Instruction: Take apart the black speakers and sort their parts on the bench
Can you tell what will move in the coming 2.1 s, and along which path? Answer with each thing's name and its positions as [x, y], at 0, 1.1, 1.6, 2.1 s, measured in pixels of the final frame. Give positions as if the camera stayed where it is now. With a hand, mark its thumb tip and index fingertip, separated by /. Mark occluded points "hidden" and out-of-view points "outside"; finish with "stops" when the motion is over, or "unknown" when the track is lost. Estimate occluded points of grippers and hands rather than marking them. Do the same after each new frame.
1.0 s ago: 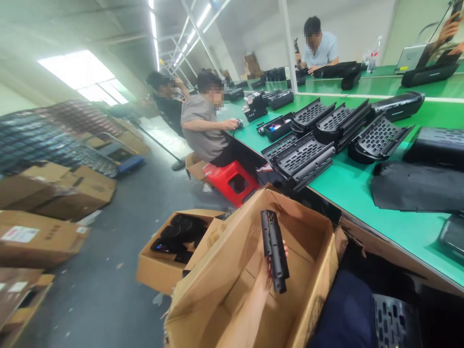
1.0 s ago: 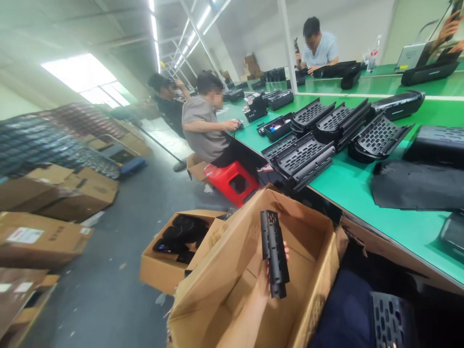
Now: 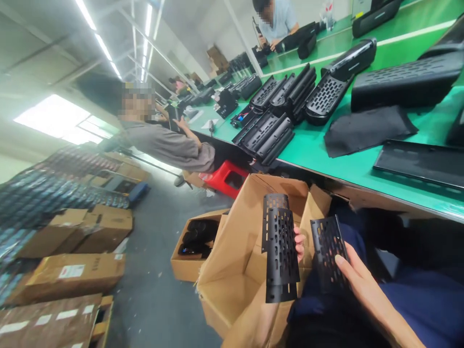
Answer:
curved black perforated grille: [281, 247] hidden hidden outside

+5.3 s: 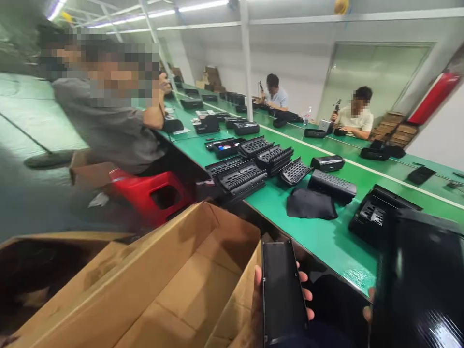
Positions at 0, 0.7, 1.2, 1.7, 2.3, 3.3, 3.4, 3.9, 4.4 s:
flat black speaker panel: [283, 292] [290, 279] [295, 278] [323, 286] hidden hidden hidden hidden hidden
black Mercury speaker: hidden hidden hidden [367, 275] [338, 262] [362, 252] [362, 254] [374, 256] [350, 258]
left hand: [258, 264]/[297, 264] [269, 254]/[305, 254] [277, 252]/[308, 252] [303, 265]/[332, 263] [317, 267]/[341, 243] [326, 243]/[325, 198] [326, 247]/[330, 199] [320, 235]/[335, 220] [332, 265]/[317, 215]

